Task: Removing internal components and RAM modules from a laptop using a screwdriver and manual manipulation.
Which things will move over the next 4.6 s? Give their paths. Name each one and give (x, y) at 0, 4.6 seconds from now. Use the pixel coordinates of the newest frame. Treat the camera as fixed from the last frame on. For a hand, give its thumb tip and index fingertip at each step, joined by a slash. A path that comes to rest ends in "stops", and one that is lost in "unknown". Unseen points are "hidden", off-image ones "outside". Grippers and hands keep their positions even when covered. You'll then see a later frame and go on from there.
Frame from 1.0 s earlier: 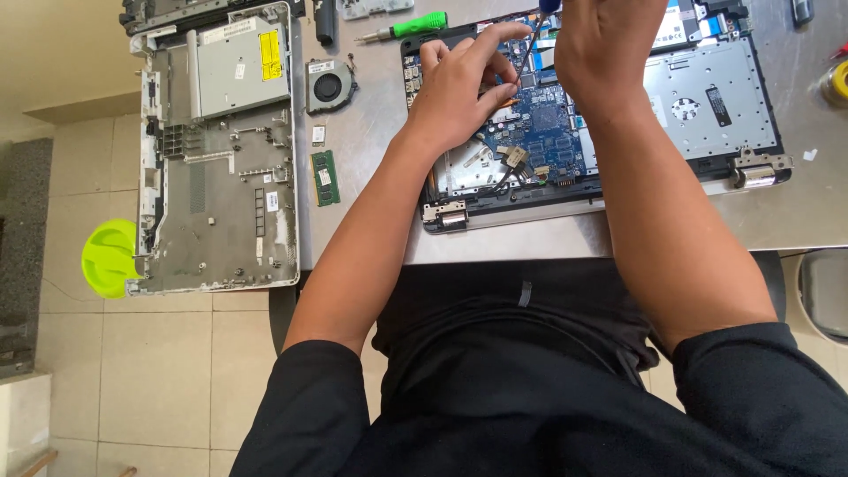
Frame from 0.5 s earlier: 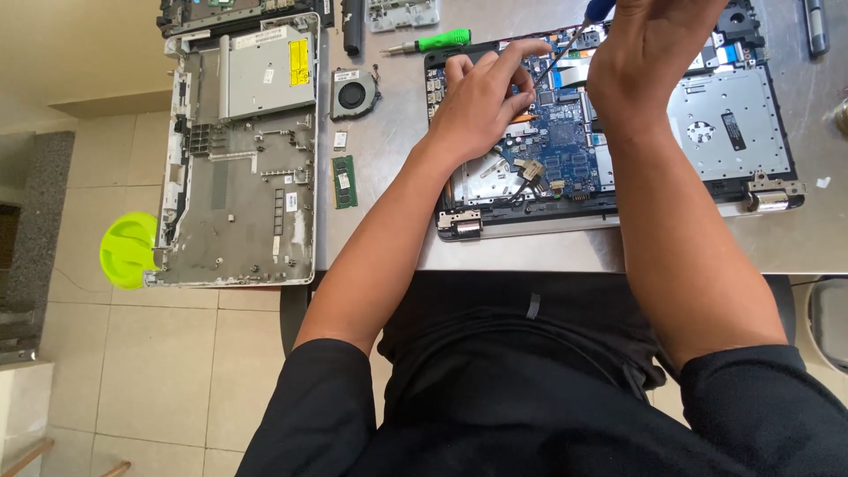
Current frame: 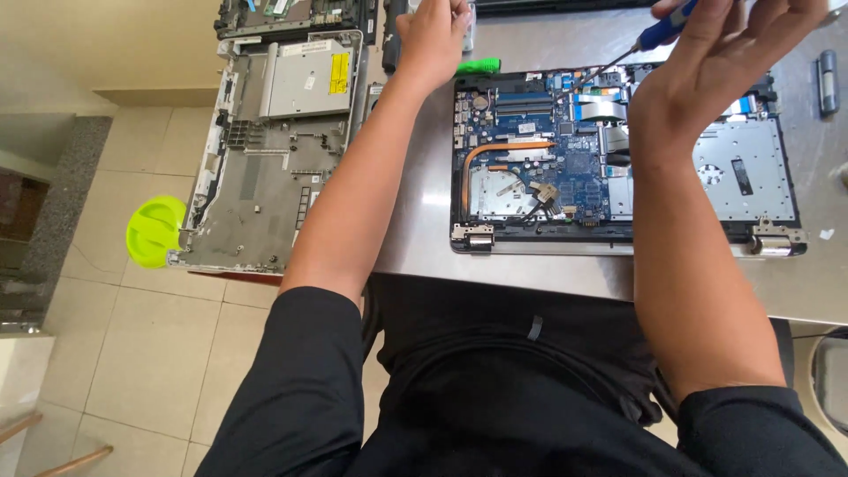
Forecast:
left hand: (463, 12)/(464, 20) (503, 124)/(487, 119)
right hand: outside (486, 66)/(504, 69)

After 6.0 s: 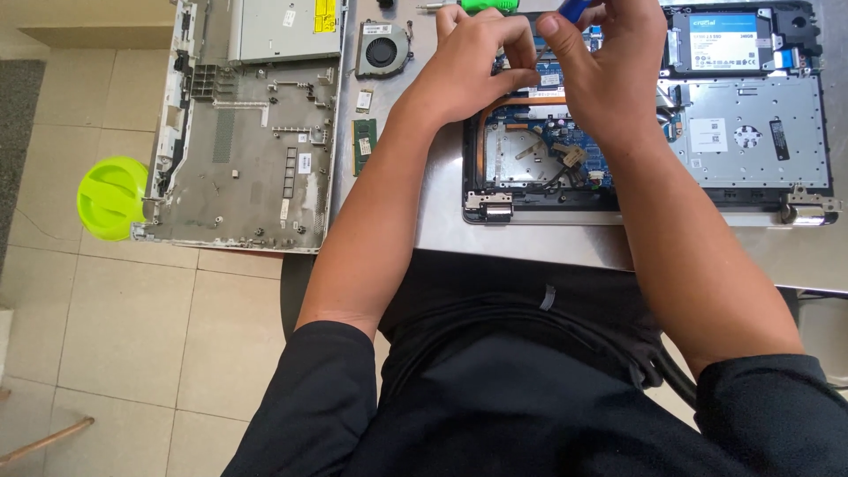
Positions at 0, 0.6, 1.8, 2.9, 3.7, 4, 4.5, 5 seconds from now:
left hand: (536, 76)/(524, 69) (536, 74)/(522, 71) (511, 76)/(512, 78) (516, 86)/(513, 89) (511, 81)/(512, 88) (511, 84)/(515, 89) (515, 87)/(514, 88) (517, 89)/(515, 89)
right hand: (544, 14)/outside (543, 18)/(562, 0) (546, 9)/outside outside/(574, 2) (559, 6)/outside outside outside outside

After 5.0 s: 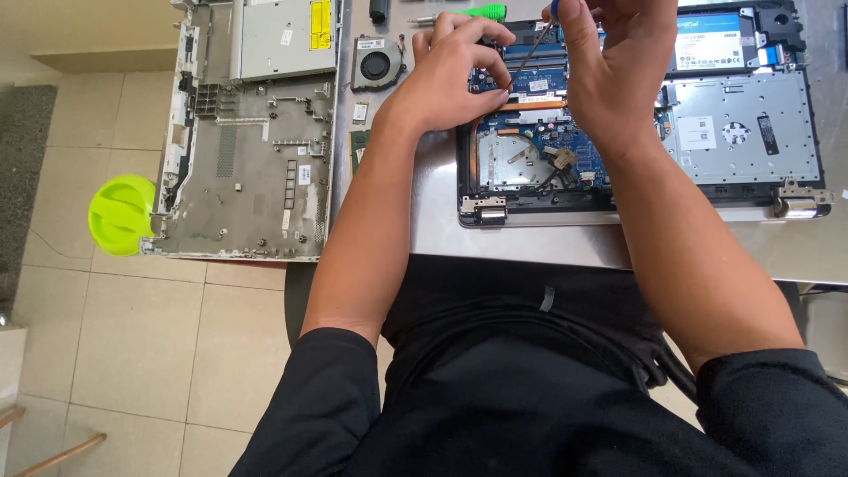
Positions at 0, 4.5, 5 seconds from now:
blue-handled screwdriver: (551, 20) (608, 45) (621, 37)
left hand: (507, 97)/(505, 96) (586, 93)/(588, 84) (587, 95)/(583, 85)
right hand: (561, 0)/outside (622, 5)/(605, 5) unknown

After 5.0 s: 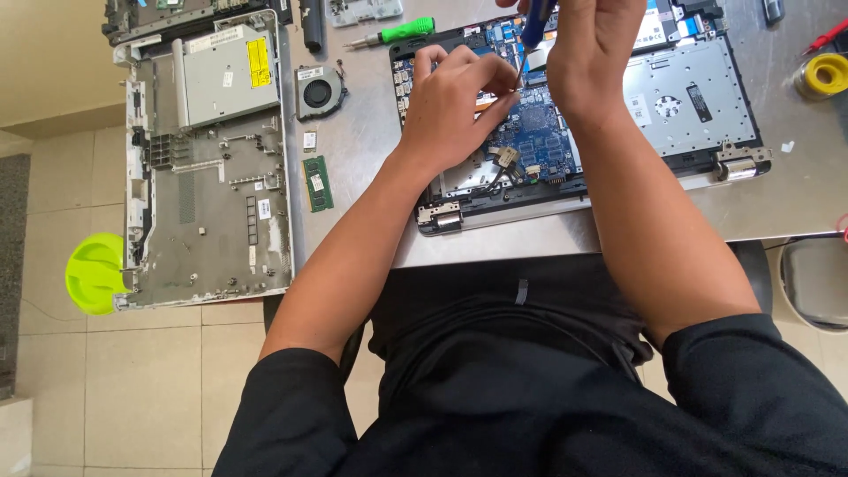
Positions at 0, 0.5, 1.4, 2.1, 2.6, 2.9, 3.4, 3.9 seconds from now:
blue-handled screwdriver: (522, 40) (529, 30) (530, 8) (534, 4) (544, 13) (522, 3) (554, 14) (537, 18)

